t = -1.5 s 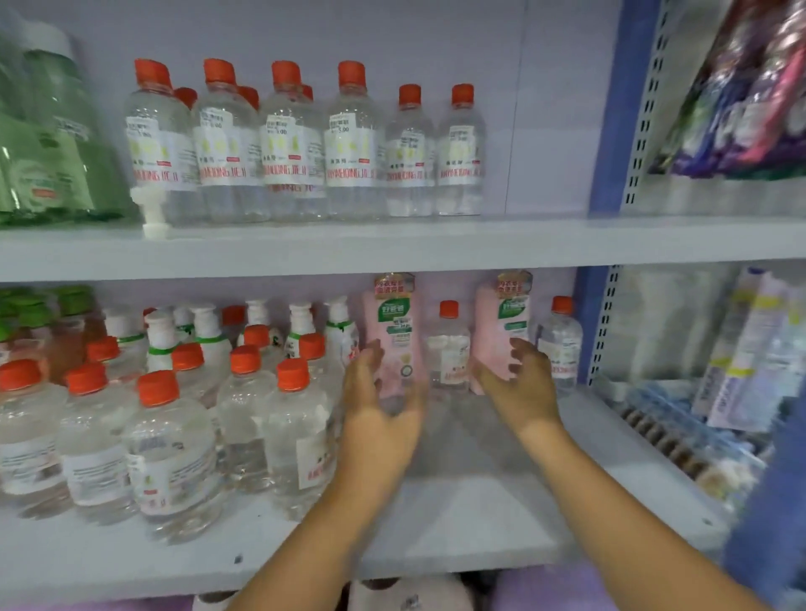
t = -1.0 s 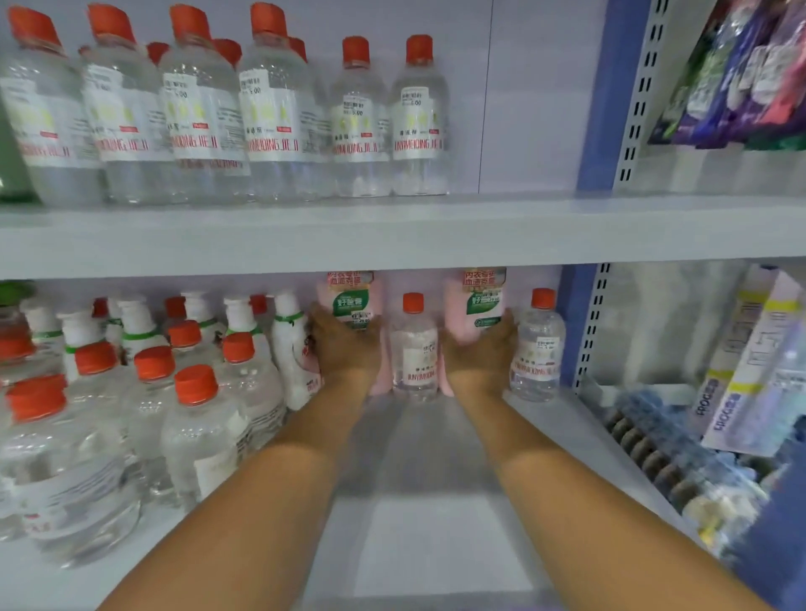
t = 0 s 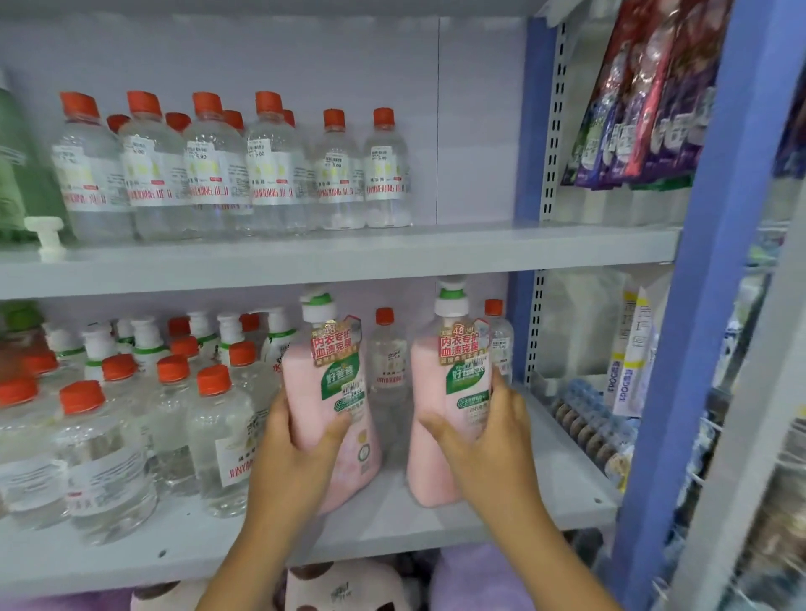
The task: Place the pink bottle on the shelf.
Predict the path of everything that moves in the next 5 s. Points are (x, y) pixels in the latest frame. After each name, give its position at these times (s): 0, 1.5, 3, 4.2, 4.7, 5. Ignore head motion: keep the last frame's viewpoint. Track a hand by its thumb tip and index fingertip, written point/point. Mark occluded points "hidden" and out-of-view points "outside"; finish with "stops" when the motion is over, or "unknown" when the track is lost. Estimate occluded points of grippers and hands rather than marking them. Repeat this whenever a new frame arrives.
pink pump bottle: (331, 406) hidden outside outside stops
pink pump bottle: (451, 401) hidden outside outside stops

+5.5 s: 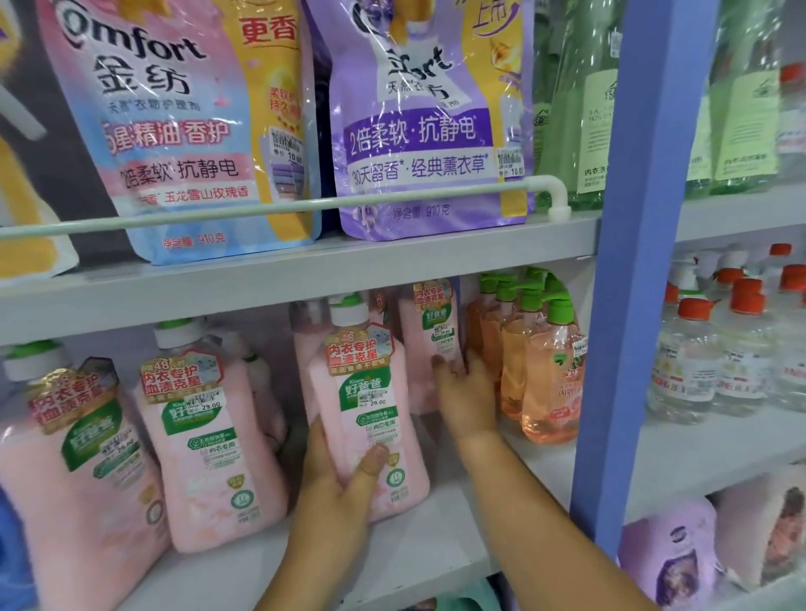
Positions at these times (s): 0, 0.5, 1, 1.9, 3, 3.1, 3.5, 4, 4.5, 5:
pink pump bottle: (212, 441) (212, 441) (212, 441) (212, 441) (212, 441) (212, 441) (212, 441) (212, 441) (216, 434) (228, 438)
pink pump bottle: (366, 413) (458, 367) (443, 359) (423, 362) stops
pink pump bottle: (431, 343) (409, 342) stops
pink pump bottle: hidden (371, 350) (373, 349) (444, 393) (472, 372) (470, 370) (471, 385) (423, 395) stops
pink pump bottle: (307, 346) (307, 346) (307, 346) (307, 346) (307, 346) (307, 346) (309, 359) (344, 395) (326, 396) (319, 385)
left hand: (379, 452)/(357, 416) (392, 401)/(363, 357) (397, 367)/(373, 365) (427, 440)/(422, 394) (405, 385)/(416, 374) (406, 394)/(419, 384) (354, 382)/(299, 371) (292, 476)/(302, 436) (254, 461)/(160, 429) (259, 473)/(209, 448)
right hand: (434, 359)/(441, 350) (421, 390)/(484, 347) (415, 385)/(473, 353) (425, 428)/(472, 365) (429, 399)/(501, 354) (426, 408)/(499, 360) (435, 406)/(476, 369) (317, 413)/(356, 372) (314, 405)/(359, 341) (333, 417)/(339, 366)

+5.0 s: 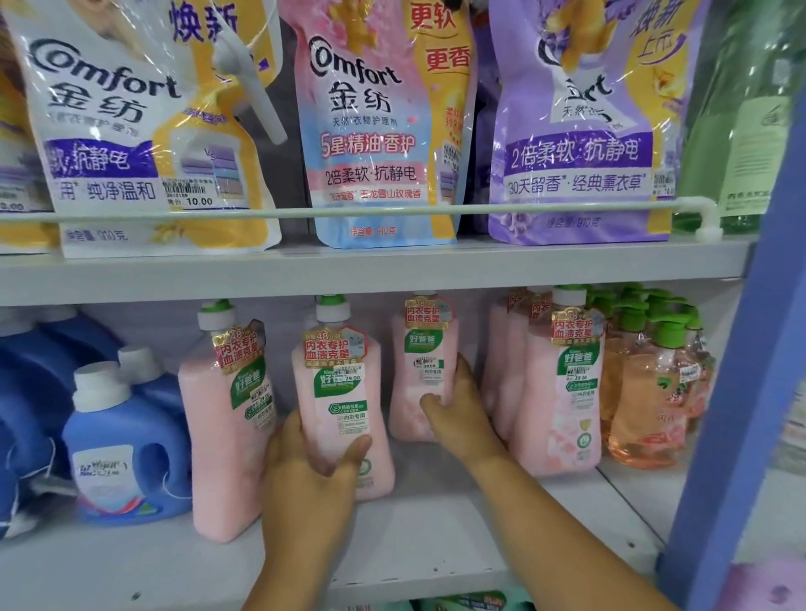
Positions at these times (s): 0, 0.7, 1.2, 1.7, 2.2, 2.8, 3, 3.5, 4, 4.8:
pink pump bottle: (229, 426) (229, 426) (229, 426) (229, 426) (229, 426) (229, 426) (229, 426) (286, 417) (465, 390) (474, 386)
pink pump bottle: (343, 406) (532, 430) (568, 434) (455, 399) (450, 374) (450, 365) stops
pink pump bottle: (559, 391) (559, 391) (559, 391) (559, 391) (589, 385) (582, 387) (576, 387) (579, 388) (574, 383) (564, 380)
pink pump bottle: (423, 372) (429, 370) (448, 355) hidden hidden hidden hidden hidden hidden hidden
left hand: (365, 441)/(326, 411) (435, 401)/(407, 366) (458, 381)/(424, 347) (459, 411)/(438, 384) (474, 405)/(429, 358) (475, 397)/(430, 347) (443, 402)/(406, 358) (293, 441)/(255, 410) (453, 417)/(433, 372) (481, 424)/(450, 376)
right hand: (424, 404)/(432, 359) (489, 460)/(560, 389) (521, 466)/(602, 393) (465, 441)/(508, 374) (523, 433)/(606, 373) (521, 430)/(602, 379) (525, 432)/(598, 380) (524, 434)/(585, 385) (528, 433)/(596, 382) (526, 433)/(594, 384)

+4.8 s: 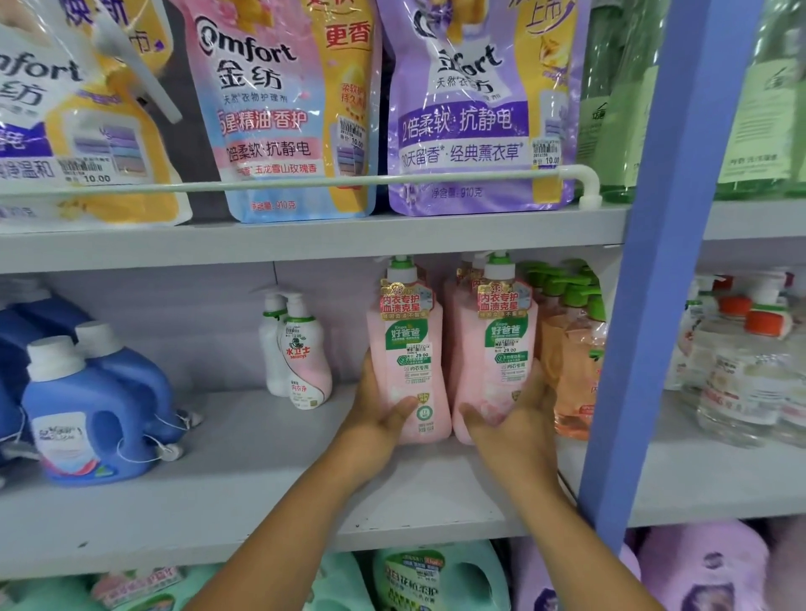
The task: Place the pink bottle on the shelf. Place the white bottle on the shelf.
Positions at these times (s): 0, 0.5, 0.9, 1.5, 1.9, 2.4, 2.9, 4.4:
white pump bottle: (275, 346) (275, 346) (275, 346) (275, 343) (262, 363) (494, 557) outside outside
white pump bottle: (304, 354) (304, 354) (304, 354) (302, 352) (306, 398) (787, 610) outside outside
left hand: (419, 396)/(393, 351) (394, 403)/(385, 365) (330, 396)/(317, 374) (287, 362)/(286, 350) (284, 386)/(270, 379) (519, 592)/(505, 555) outside outside
right hand: (464, 404)/(533, 358) (466, 406)/(533, 358) (410, 404)/(451, 361) (284, 368)/(307, 352) (280, 423)/(301, 404) outside/(754, 606) outside outside

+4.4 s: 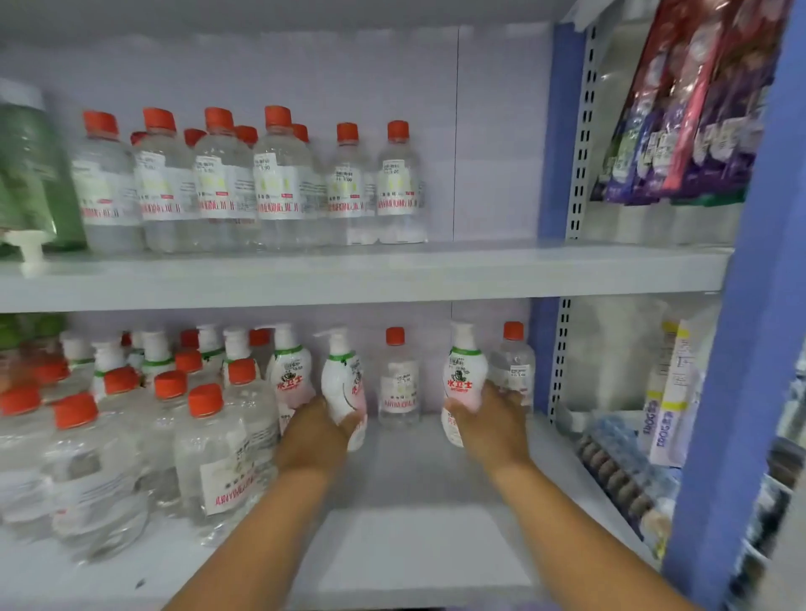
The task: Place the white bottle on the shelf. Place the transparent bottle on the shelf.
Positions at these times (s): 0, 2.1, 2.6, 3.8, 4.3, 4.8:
white pump bottle: (465, 384) (444, 378) stops
transparent bottle with red cap: (397, 378) (145, 35) (312, 175) (340, 185) stops
transparent bottle with red cap: (511, 369) (461, 47) (407, 174) (396, 182) (397, 181) (348, 174)
left hand: (358, 411)/(337, 410) outside/(215, 11) (352, 136)/(290, 75) (352, 153)/(341, 107) (338, 124)/(315, 92) outside
right hand: (450, 401)/(466, 392) (397, 58)/(417, 57) (368, 190)/(411, 164) (380, 144)/(392, 148) (377, 143)/(389, 144) (206, 246)/(236, 216)

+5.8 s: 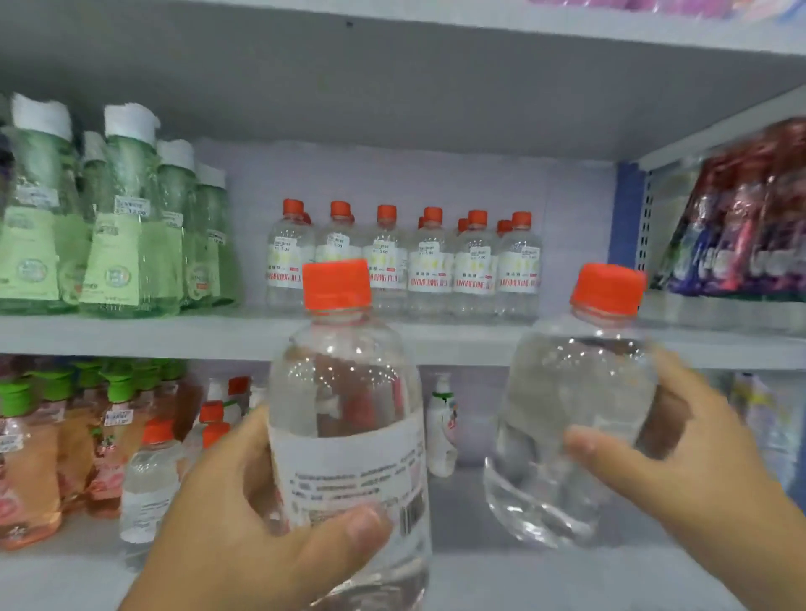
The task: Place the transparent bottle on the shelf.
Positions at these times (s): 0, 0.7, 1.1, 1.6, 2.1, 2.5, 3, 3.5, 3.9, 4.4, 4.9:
transparent bottle with red cap: (350, 454) (492, 264) (486, 267) (485, 266) (488, 265) (486, 266) (488, 265) (495, 254) stops
transparent bottle with red cap: (573, 409) (554, 267) (535, 268) (539, 267) (543, 267) (541, 267) (540, 266) (546, 262) stops
transparent bottle with red cap: hidden hidden hidden hidden hidden hidden hidden hidden (219, 494) (233, 485) (139, 419)
transparent bottle with red cap: (389, 452) (389, 452) (389, 452) (389, 452) (389, 452) (389, 452) (389, 452) (389, 452) (389, 452) (392, 485) (378, 385)
left hand: (387, 587)/(374, 422) (541, 274)/(506, 271) (533, 283)/(463, 260) (517, 297)/(472, 271) (514, 292)/(475, 265) (504, 297)/(467, 261) (509, 298)/(466, 264) (439, 441)/(426, 416) (190, 511)/(151, 487) (262, 529)/(219, 497) (140, 548)/(162, 394)
right hand: (576, 460)/(562, 345) (537, 264)/(568, 215) (510, 263)/(545, 228) (534, 232)/(548, 227) (544, 232)/(549, 225) (545, 235)/(548, 230) (537, 301)/(537, 273) (626, 372)/(598, 338) (370, 487)/(387, 435) (358, 514)/(389, 481) (301, 492)/(369, 358)

